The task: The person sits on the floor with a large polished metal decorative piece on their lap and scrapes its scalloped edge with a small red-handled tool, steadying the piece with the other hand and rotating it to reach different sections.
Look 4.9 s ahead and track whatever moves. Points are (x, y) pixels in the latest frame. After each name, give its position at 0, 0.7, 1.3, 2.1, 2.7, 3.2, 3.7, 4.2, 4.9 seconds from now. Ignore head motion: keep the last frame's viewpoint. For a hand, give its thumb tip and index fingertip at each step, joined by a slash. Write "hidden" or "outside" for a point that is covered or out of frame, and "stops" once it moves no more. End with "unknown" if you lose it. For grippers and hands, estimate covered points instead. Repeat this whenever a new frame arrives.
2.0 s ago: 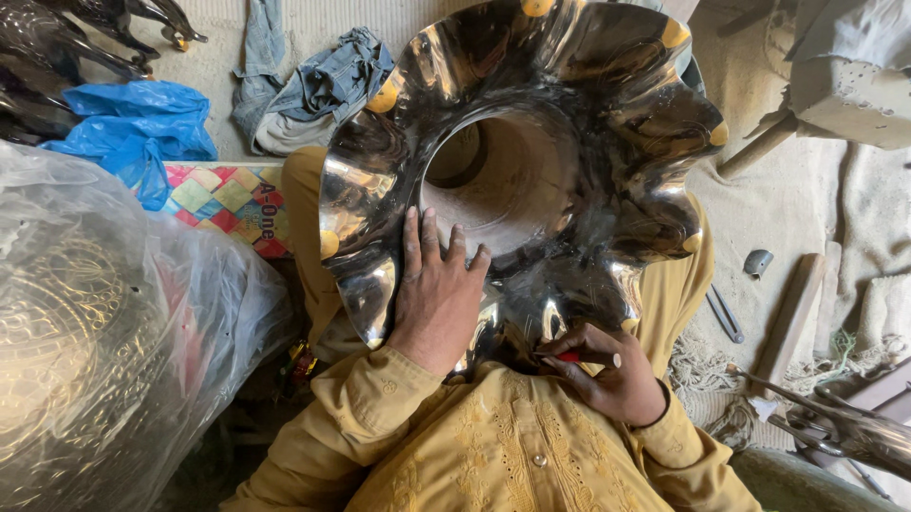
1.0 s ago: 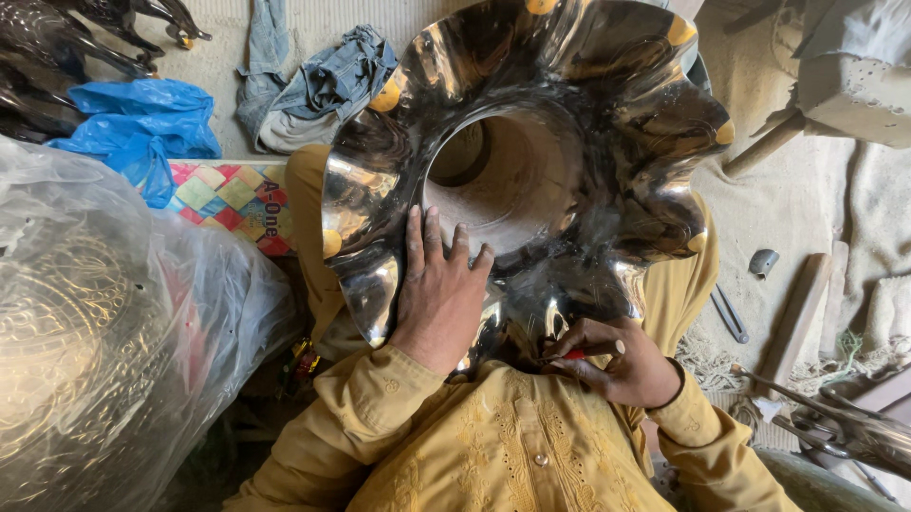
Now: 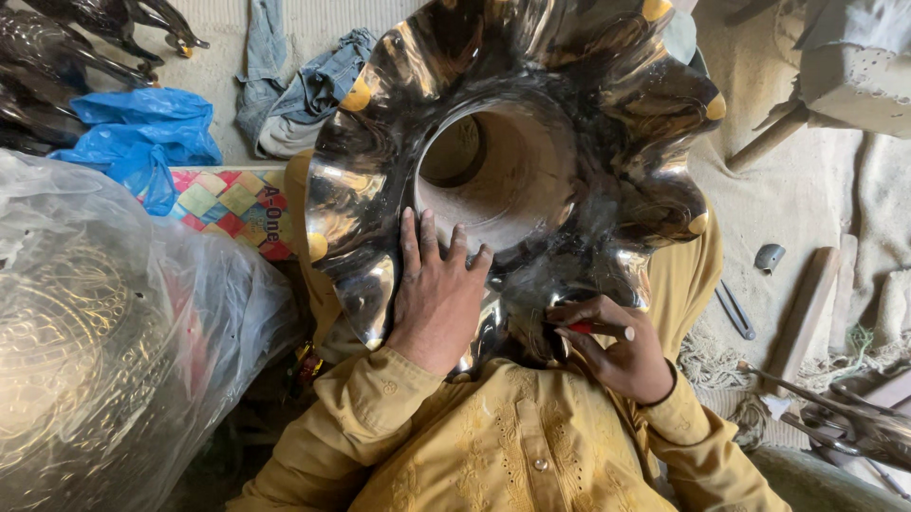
small red-handled scraping tool: (587, 329) (578, 317) (589, 327) (603, 345) (607, 361) (609, 378) (613, 378) (611, 392) (658, 372)
left hand: (470, 293)/(480, 244) (488, 289)/(481, 246) (487, 295)/(480, 250) (477, 294)/(480, 250) (478, 295)/(480, 251) (488, 296)/(479, 251) stops
right hand: (564, 337)/(564, 324) (557, 331)/(561, 318) (566, 337)/(569, 326) (573, 345)/(581, 343) (579, 358)/(587, 356) (581, 365)/(595, 369) (583, 364)/(598, 371) (578, 377)/(593, 384) (625, 334)/(633, 346)

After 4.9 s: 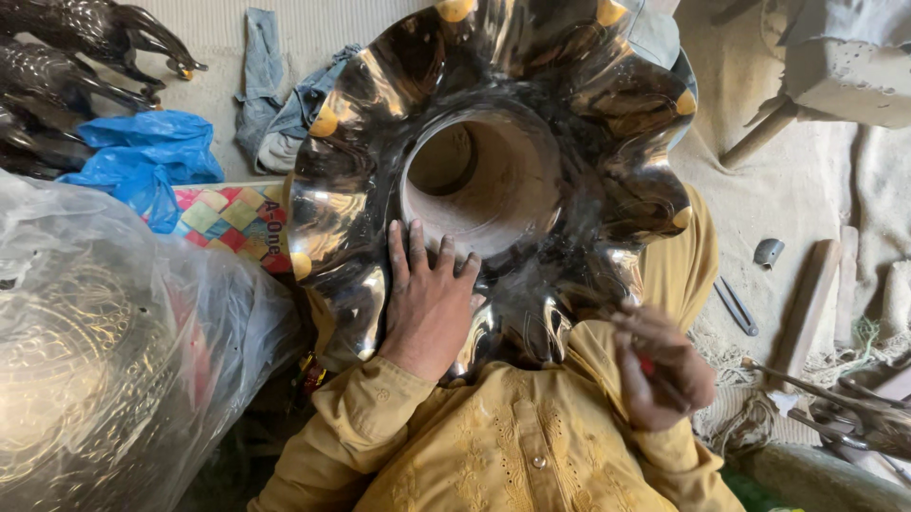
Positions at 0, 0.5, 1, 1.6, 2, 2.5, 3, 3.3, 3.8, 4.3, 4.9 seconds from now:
large polished metal vase with scalloped rim: (487, 186) (472, 174) (468, 172) (467, 178) (476, 183) stops
small red-handled scraping tool: (649, 367) (629, 265) (647, 199) (657, 205) (560, 327) (549, 330) (551, 333) (547, 346) (547, 361) (554, 365) (567, 316)
left hand: (481, 298)/(469, 255) (431, 278)/(427, 238) (470, 282)/(471, 255) (459, 279)/(455, 249) (467, 282)/(458, 250) stops
right hand: (616, 331)/(624, 342) (601, 242)/(616, 248) (616, 184)/(634, 190) (627, 201)/(647, 200) (536, 329)/(541, 321) (524, 324)/(535, 327) (521, 332)/(535, 337) (519, 345)/(536, 350) (526, 366)/(532, 363) (537, 379)/(533, 369) (552, 329)/(551, 323)

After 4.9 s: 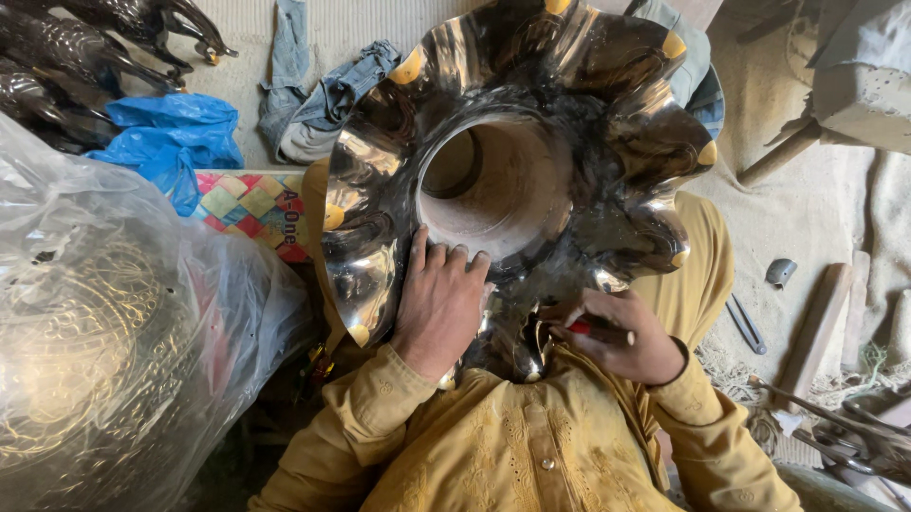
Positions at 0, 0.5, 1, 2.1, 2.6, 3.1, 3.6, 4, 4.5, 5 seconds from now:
small red-handled scraping tool: (582, 327) (561, 328) (572, 336) (588, 371) (589, 389) (592, 370) (567, 354) (566, 356) (562, 373) (565, 376)
right hand: (566, 339)/(566, 333) (547, 341)/(549, 329) (554, 349)/(557, 341) (562, 372)/(569, 372) (558, 385)/(572, 387) (562, 365)/(570, 364) (539, 347)/(545, 348) (536, 350)/(546, 353) (538, 369)/(546, 368) (546, 381)/(542, 374)

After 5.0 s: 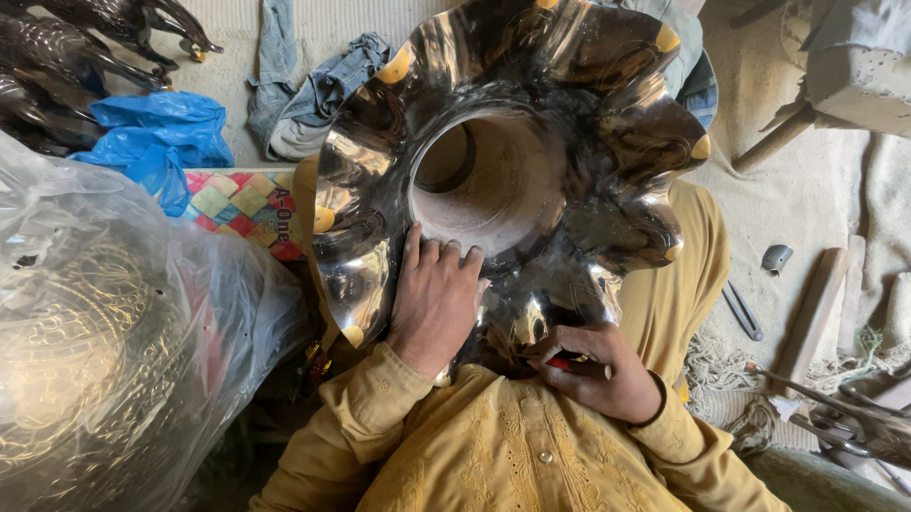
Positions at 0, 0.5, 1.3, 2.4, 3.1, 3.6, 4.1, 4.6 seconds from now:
small red-handled scraping tool: (564, 364) (563, 364) (568, 359) (556, 316) (559, 316) (568, 330) (580, 342) (589, 363)
right hand: (545, 370)/(541, 363) (544, 374)/(540, 364) (560, 379)/(557, 370) (541, 330)/(543, 315) (540, 331)/(544, 317) (547, 338)/(554, 333) (554, 348)/(562, 342) (562, 364)/(573, 360)

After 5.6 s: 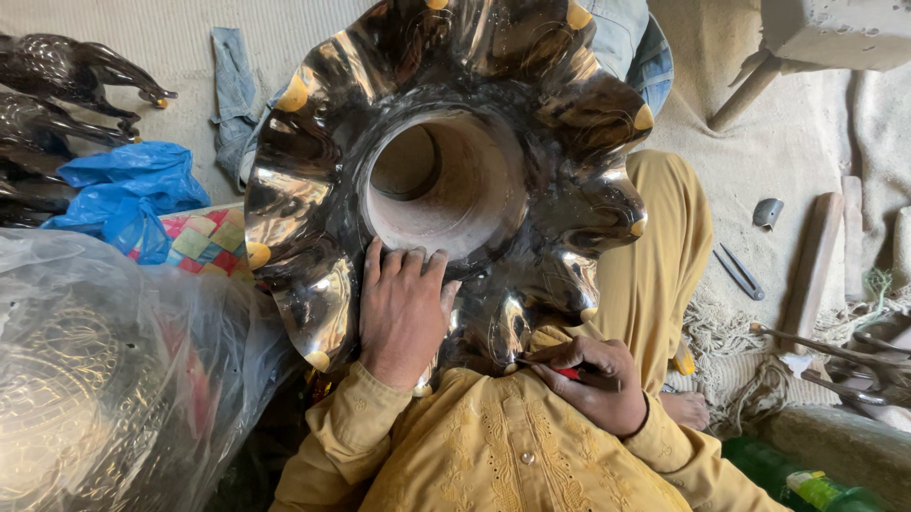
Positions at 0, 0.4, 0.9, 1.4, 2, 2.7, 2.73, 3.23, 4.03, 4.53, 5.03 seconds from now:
large polished metal vase with scalloped rim: (448, 186) (448, 186) (450, 184) (461, 176) (432, 161) (479, 163) (480, 166) (513, 168) (533, 163) stops
small red-handled scraping tool: (571, 373) (575, 373) (644, 334) (664, 214) (665, 170) (729, 68) (730, 73) (804, 254) (596, 320) (591, 320) (579, 340)
left hand: (458, 285)/(438, 252) (458, 285)/(437, 252) (459, 281)/(437, 250) (412, 226)/(366, 166) (271, 109)/(212, 94) (490, 73)/outside (515, 62)/outside (629, 64)/outside (643, 49)/outside (630, 31)/outside (649, 34)/outside
right hand: (542, 372)/(560, 374) (543, 369)/(562, 372) (620, 311)/(627, 317) (665, 194)/(629, 209) (646, 132)/(631, 153) (680, 44)/(673, 67) (680, 48)/(673, 70) (764, 225)/(765, 220) (569, 323)/(575, 313) (564, 321)/(569, 314) (554, 340)/(558, 332)

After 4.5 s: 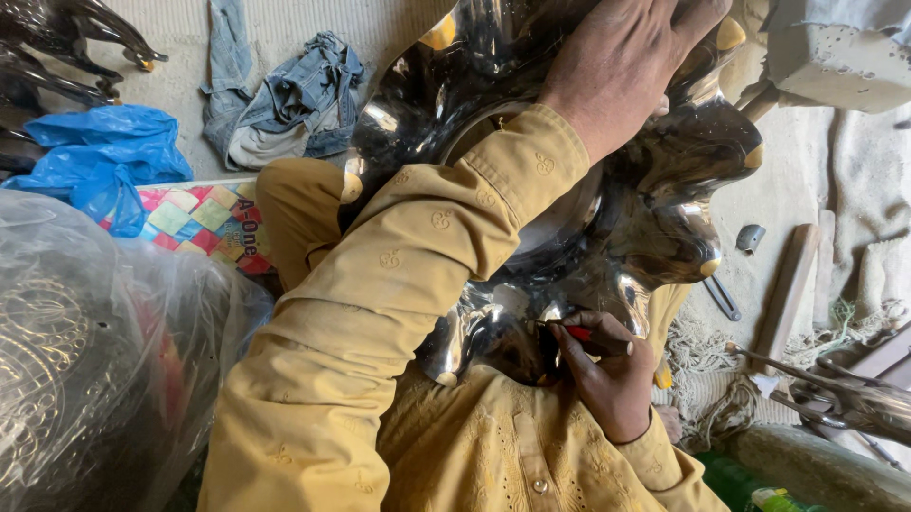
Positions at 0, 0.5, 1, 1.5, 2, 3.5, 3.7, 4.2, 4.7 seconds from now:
large polished metal vase with scalloped rim: (541, 176) (542, 177) (543, 179) (542, 181) (540, 185) (533, 186) (529, 190) (523, 199) (520, 200)
small red-handled scraping tool: (584, 334) (571, 353) (570, 368) (571, 367) (575, 368) (576, 333) (579, 344) (589, 360) (593, 378)
left hand: (645, 58)/outside (664, 63)/outside (666, 76)/outside (660, 69)/(720, 7) (641, 62)/outside (641, 93)/(699, 16) (650, 96)/(696, 18) (641, 114)/(687, 9) (637, 115)/(679, 14)
right hand: (557, 333)/(563, 327) (546, 352)/(550, 343) (549, 372)/(548, 356) (554, 381)/(548, 364) (566, 387)/(550, 373) (554, 348)/(555, 332) (558, 353)/(557, 340) (564, 361)/(568, 357) (563, 377)/(572, 373)

